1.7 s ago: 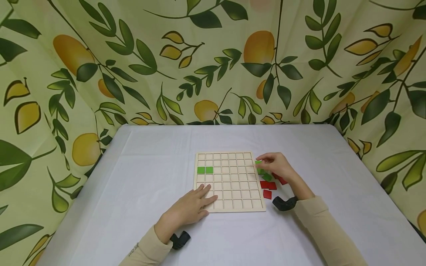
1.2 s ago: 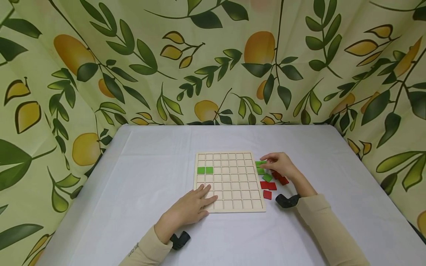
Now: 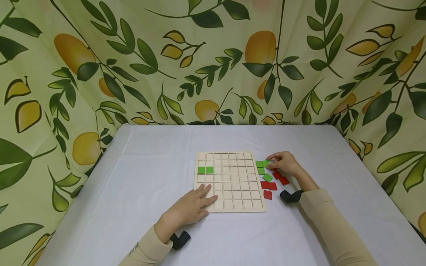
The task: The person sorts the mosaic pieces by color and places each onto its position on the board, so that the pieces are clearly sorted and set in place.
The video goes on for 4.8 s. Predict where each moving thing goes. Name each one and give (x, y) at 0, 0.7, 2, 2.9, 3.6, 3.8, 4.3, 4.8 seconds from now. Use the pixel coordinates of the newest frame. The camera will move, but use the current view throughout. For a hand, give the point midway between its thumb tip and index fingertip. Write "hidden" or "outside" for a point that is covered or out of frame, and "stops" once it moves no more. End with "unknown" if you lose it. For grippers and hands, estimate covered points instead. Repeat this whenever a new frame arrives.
green square mosaic tile: (266, 164) (266, 164) (264, 163) (258, 163) (252, 164) (250, 164) (246, 164) (241, 165)
right hand: (270, 164) (271, 165) (268, 165) (263, 166) (257, 167) (254, 167) (250, 166) (245, 167)

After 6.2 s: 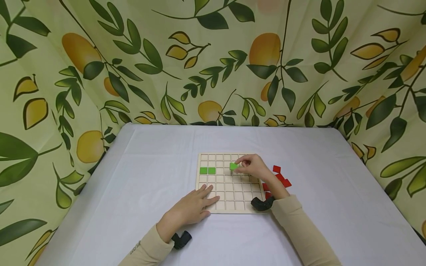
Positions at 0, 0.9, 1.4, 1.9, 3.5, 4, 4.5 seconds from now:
green square mosaic tile: (234, 166) (227, 168) (224, 168) (222, 168) stops
right hand: (237, 169) (230, 170) (226, 171) (225, 171) stops

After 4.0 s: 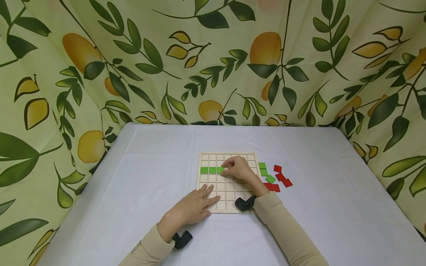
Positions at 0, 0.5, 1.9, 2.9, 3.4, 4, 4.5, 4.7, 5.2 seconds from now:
right hand: (223, 172) (224, 173) (242, 178) (258, 180) (266, 178) (271, 180) (276, 180) stops

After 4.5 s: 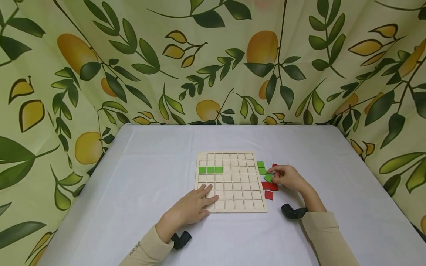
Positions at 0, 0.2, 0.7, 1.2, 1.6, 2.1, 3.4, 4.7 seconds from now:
green square mosaic tile: (268, 178) (269, 178) (270, 178) (271, 178) (270, 177) (269, 175) (256, 171) (246, 168)
right hand: (274, 179) (275, 180) (275, 181) (276, 181) (276, 180) (274, 178) (262, 174) (250, 171)

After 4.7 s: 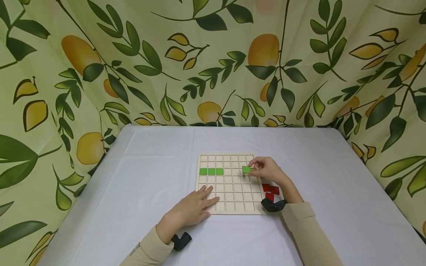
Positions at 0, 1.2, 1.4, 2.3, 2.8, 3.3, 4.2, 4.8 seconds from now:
green square mosaic tile: (246, 170) (235, 169) (233, 169) (229, 170) stops
right hand: (251, 173) (238, 172) (236, 172) (233, 173) (232, 173) (232, 173) (233, 172) (241, 172)

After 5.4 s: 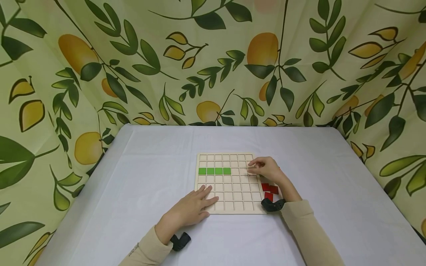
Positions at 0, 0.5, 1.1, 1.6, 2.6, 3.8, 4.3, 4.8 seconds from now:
right hand: (251, 170) (258, 168) (262, 166) (264, 166) stops

